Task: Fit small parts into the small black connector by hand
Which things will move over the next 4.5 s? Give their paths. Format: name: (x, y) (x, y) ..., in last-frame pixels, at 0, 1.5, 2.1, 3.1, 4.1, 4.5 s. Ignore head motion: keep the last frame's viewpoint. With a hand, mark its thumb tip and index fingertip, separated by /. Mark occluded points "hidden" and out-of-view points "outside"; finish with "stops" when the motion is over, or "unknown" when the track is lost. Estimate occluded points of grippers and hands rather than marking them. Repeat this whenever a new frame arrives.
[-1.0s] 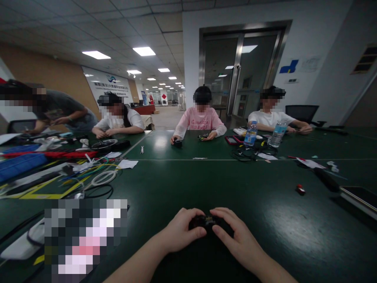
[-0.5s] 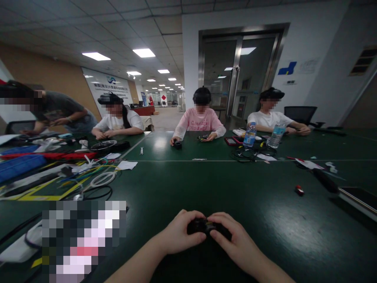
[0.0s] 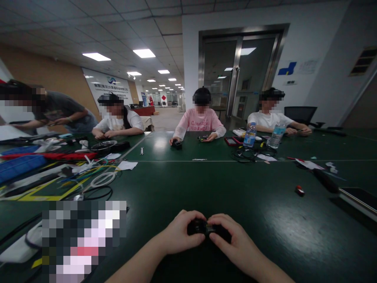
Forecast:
small metallic insert part: (209, 226) (244, 203) (244, 203) (242, 202) (238, 204) (234, 204)
right hand: (212, 235)/(206, 226) (246, 204)/(244, 200) (246, 203)/(244, 199) (243, 204)/(243, 199) (239, 205)/(238, 199) (236, 207)/(234, 199)

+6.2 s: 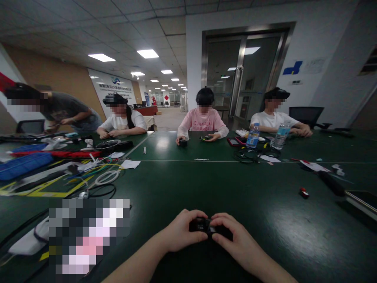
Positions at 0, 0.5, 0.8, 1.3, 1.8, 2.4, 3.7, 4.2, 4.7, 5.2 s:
small metallic insert part: (211, 228) (212, 226) (212, 225) (211, 227) (211, 230) (211, 231) (212, 229) (213, 231) (214, 227) (230, 212)
left hand: (205, 238)/(207, 219) (207, 235)/(209, 220) (206, 232)/(208, 218) (205, 235)/(207, 225) (205, 238)/(207, 226) (205, 239)/(207, 227) (206, 242)/(207, 222) stops
right hand: (216, 235)/(210, 228) (218, 237)/(209, 219) (218, 233)/(210, 220) (219, 235)/(210, 223) (216, 237)/(208, 226) (215, 239)/(208, 228) (217, 235)/(210, 226) (216, 239)/(209, 229) (218, 232)/(213, 225) (231, 217)/(228, 207)

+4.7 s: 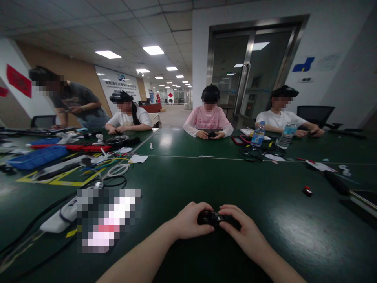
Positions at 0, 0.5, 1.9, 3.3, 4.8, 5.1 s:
small metallic insert part: (219, 218) (234, 205) (255, 199) (241, 204) (217, 219) (217, 215)
right hand: (223, 222)/(217, 215) (235, 209)/(232, 200) (258, 200)/(255, 195) (240, 208)/(238, 200) (221, 229)/(215, 213) (223, 224)/(217, 213)

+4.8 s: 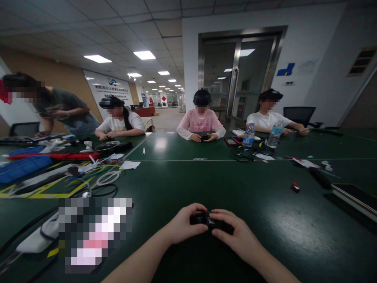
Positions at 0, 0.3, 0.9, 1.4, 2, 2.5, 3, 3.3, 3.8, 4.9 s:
right hand: (215, 232)/(208, 216) (217, 227)/(210, 216) (217, 225)/(210, 221) (217, 225)/(211, 218) (218, 225)/(211, 218) (218, 225)/(210, 216) (218, 226)/(211, 217) (217, 225)/(210, 217) (217, 227)/(210, 218) (215, 230)/(210, 216)

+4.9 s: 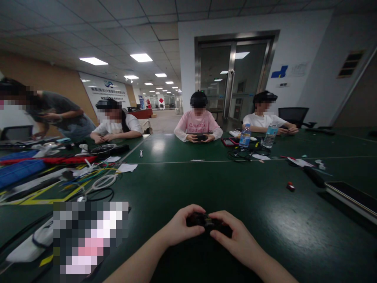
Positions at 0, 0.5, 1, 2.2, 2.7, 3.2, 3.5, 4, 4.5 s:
left hand: (203, 232)/(206, 214) (204, 240)/(208, 220) (204, 240)/(207, 222) (206, 239)/(208, 222) (203, 238)/(206, 223) (204, 239)/(207, 220) (203, 239)/(207, 223) stops
right hand: (212, 232)/(207, 217) (213, 234)/(207, 226) (213, 237)/(206, 227) (213, 234)/(205, 226) (214, 234)/(206, 227) (213, 234)/(206, 228) (213, 234)/(206, 227) (213, 235)/(206, 228) (217, 227)/(211, 218)

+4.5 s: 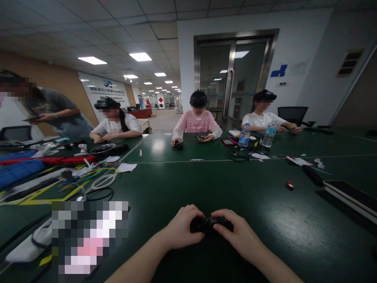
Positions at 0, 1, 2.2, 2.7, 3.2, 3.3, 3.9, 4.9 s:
small metallic insert part: (213, 220) (232, 202) (235, 203) (235, 203) (234, 203) (233, 203) (221, 212) (209, 229)
right hand: (216, 225)/(210, 217) (232, 206)/(229, 199) (235, 204)/(232, 200) (234, 205)/(232, 200) (234, 206)/(231, 200) (233, 206)/(230, 201) (223, 216)/(219, 209) (213, 236)/(207, 227)

